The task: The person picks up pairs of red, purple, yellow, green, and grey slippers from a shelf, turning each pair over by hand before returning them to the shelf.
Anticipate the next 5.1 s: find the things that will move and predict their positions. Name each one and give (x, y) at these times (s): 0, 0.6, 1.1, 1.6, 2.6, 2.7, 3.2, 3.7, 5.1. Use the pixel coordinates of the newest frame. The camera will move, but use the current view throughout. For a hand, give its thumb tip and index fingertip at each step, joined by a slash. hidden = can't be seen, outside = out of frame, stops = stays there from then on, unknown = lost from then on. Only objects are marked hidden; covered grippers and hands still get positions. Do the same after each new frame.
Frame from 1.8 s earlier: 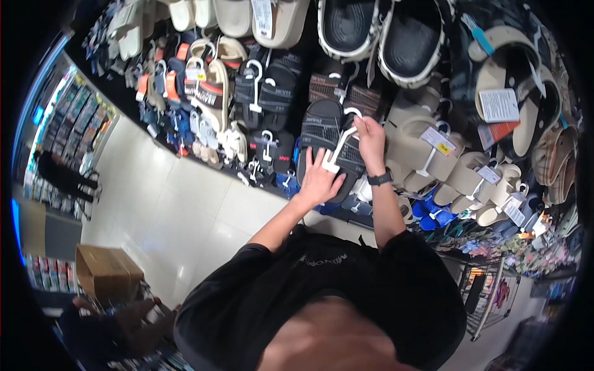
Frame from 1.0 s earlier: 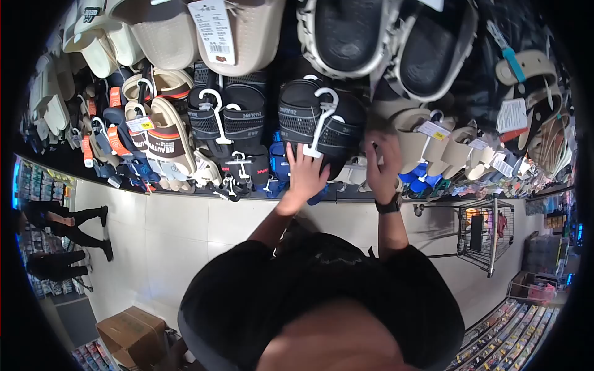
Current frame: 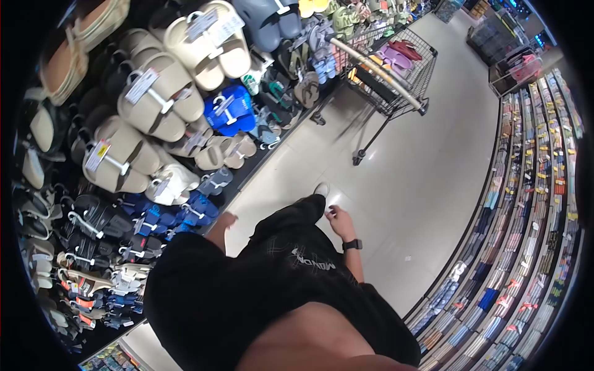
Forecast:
wire shopping cart: (385, 70) (389, 71) (386, 72) (380, 71) (378, 79) stops
pair of dark red slippers: (405, 50) (405, 50) (405, 50) (405, 50) (404, 47) (402, 49) (394, 58) (397, 57) (441, 9)
left hand: (237, 218)/(236, 223) (395, 72)/(392, 70) (389, 76)/(388, 73) (374, 58)/(357, 49) (385, 74)/(378, 71) (390, 80)/(384, 80) (425, 87)/(417, 88) (435, 75)/(428, 74) (459, 15)/(456, 8)
right hand: (326, 213)/(330, 207) (403, 237)/(400, 237) (429, 206)/(426, 208) (464, 146)/(460, 147) (421, 43)/(419, 43) (414, 40)/(412, 39) (396, 37)/(392, 37) (397, 37)/(396, 38) (458, 3)/(458, 3)

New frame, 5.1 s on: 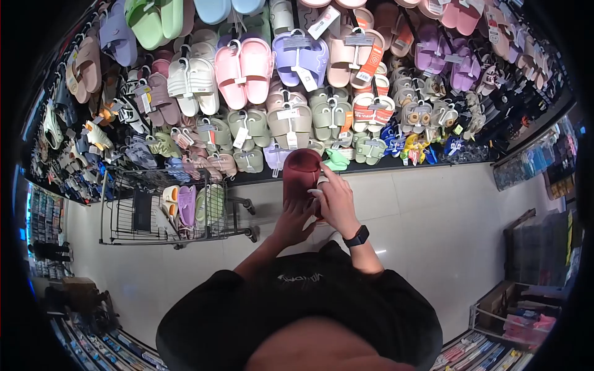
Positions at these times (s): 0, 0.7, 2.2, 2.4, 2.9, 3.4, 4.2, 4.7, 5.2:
pair of dark red slippers: (303, 182) (344, 154) (382, 160) (371, 164) (324, 175) (296, 197) (204, 240) (168, 262) (160, 221)
left hand: (314, 225)/(317, 203) (332, 200)/(335, 177) (368, 183)/(367, 173) (354, 191)/(353, 178) (332, 187)/(325, 177) (301, 221)/(299, 207) (238, 244)/(233, 234) (201, 260)/(197, 264) (176, 236)/(171, 232)
right hand: (317, 193)/(321, 191) (354, 153)/(356, 153) (386, 159)/(385, 159) (382, 158)/(379, 157) (336, 169)/(335, 170) (308, 191)/(309, 192) (237, 231)/(241, 231) (181, 248)/(185, 245) (170, 205)/(176, 203)

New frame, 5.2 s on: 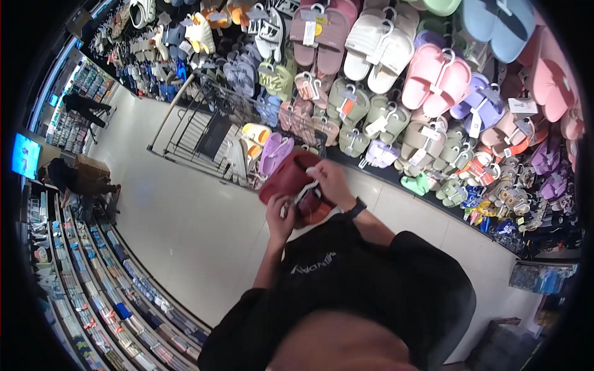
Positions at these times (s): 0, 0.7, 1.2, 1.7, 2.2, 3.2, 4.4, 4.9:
pair of dark red slippers: (297, 188) (314, 158) (290, 196) (322, 229) (396, 279) (487, 251) (544, 219) (539, 183)
left hand: (292, 205)/(288, 198) (299, 182)/(303, 161) (289, 208)/(291, 199) (316, 232)/(319, 217) (382, 275)/(384, 265) (472, 254)/(472, 245) (533, 219)/(532, 216) (531, 187)/(535, 180)
right hand: (311, 171)/(316, 172) (343, 142)/(339, 144) (320, 180)/(318, 184) (355, 218)/(356, 223) (419, 279)/(418, 279) (495, 267)/(491, 265) (540, 228)/(550, 225) (544, 172)/(547, 167)

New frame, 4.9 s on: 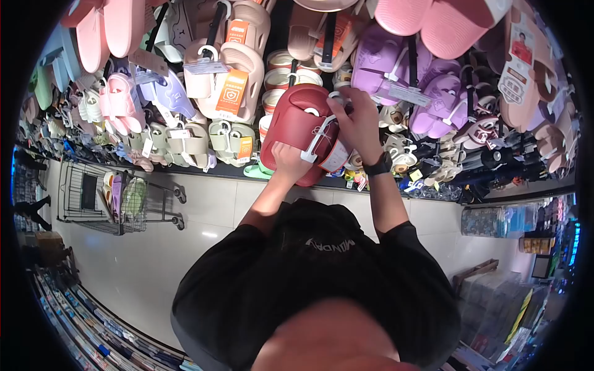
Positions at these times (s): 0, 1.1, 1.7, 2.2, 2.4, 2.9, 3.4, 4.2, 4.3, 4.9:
pair of dark red slippers: (308, 132) (313, 96) (313, 92) stops
left hand: (313, 143)/(310, 129) (310, 105)/(305, 99) (305, 106)/(295, 105) (207, 275)/(204, 272) (169, 301)/(171, 304) (164, 244)/(165, 241) (148, 283)/(152, 285) (121, 191)/(122, 195) (122, 191)/(124, 195) (120, 190)/(123, 190)
right hand: (336, 101)/(346, 86) (352, 85)/(354, 72) (320, 151)/(318, 146) (320, 280)/(321, 284) (293, 273)/(294, 276) (144, 172)/(148, 173) (168, 177)/(171, 178) (182, 285)/(186, 288) (177, 291)/(182, 293) (162, 278)/(168, 280)

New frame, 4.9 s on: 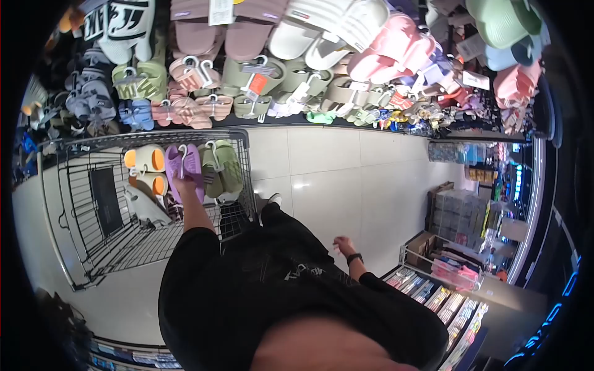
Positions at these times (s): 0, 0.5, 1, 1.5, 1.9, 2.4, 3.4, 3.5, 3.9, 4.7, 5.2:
pair of purple slippers: (184, 170) (190, 174) (340, 214) (413, 207) (427, 190) (445, 177) (454, 163) (454, 157) (455, 133) (472, 99) (474, 102)
left hand: (175, 170)/(181, 169) (179, 180)/(182, 174) (332, 216)/(336, 208) (410, 209)/(409, 205) (430, 200)/(429, 200) (442, 171)/(441, 171) (450, 153)/(450, 156) (449, 149)/(450, 153) (450, 131)/(451, 135) (464, 100)/(464, 90) (467, 103)/(465, 93)
right hand: (334, 239)/(333, 239) (326, 255)/(323, 255) (352, 235)/(349, 232) (419, 213)/(418, 203) (433, 196)/(430, 188) (449, 182)/(448, 175) (461, 157)/(461, 156) (460, 151)/(459, 152) (460, 131)/(460, 131) (476, 96)/(476, 95) (478, 97)/(477, 97)

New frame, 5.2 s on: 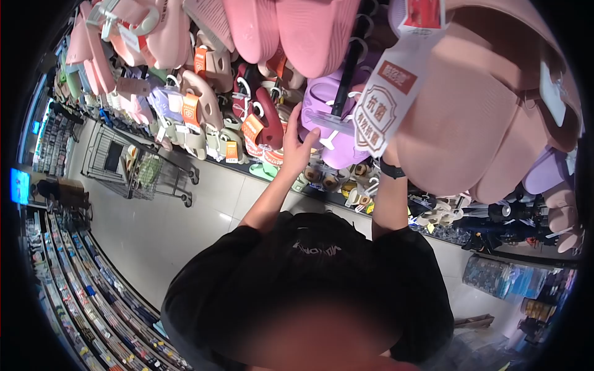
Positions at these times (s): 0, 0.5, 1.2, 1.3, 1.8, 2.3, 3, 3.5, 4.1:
pair of purple slippers: (334, 121) (333, 125) (323, 131) stops
left hand: (318, 131)/(302, 105) (315, 134)/(297, 110) (289, 179)/(288, 164) (283, 189)/(281, 177) (219, 258)/(221, 260) (221, 282)/(226, 283) (162, 248)/(165, 249) (139, 234)/(143, 235) (119, 215)/(122, 215)
right hand: (352, 102)/(356, 105) (338, 91)/(346, 97) (361, 103)/(365, 103) (375, 119)/(375, 119) (326, 248)/(330, 249) (241, 187)/(244, 188) (208, 183)/(211, 185) (170, 190)/(174, 188) (165, 194)/(167, 197)

